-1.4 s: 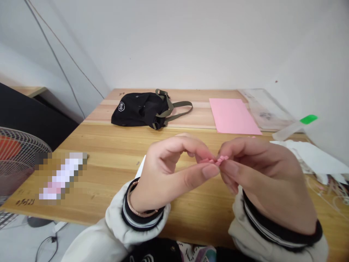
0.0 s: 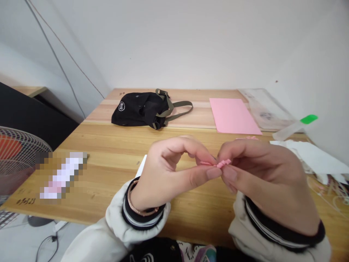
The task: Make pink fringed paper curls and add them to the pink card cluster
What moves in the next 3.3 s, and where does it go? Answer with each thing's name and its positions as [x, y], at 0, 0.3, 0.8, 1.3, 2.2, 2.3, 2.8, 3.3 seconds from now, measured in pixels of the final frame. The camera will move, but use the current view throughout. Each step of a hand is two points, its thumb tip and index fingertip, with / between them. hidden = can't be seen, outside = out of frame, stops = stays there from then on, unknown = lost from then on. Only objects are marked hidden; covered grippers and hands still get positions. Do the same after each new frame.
left hand: [222, 175]/[214, 169] [226, 177]/[216, 163] [215, 161]/[215, 163] [209, 154]/[216, 161] [217, 162]/[217, 162] [216, 161]/[217, 162] [213, 158]/[216, 161] [212, 158]/[215, 159]

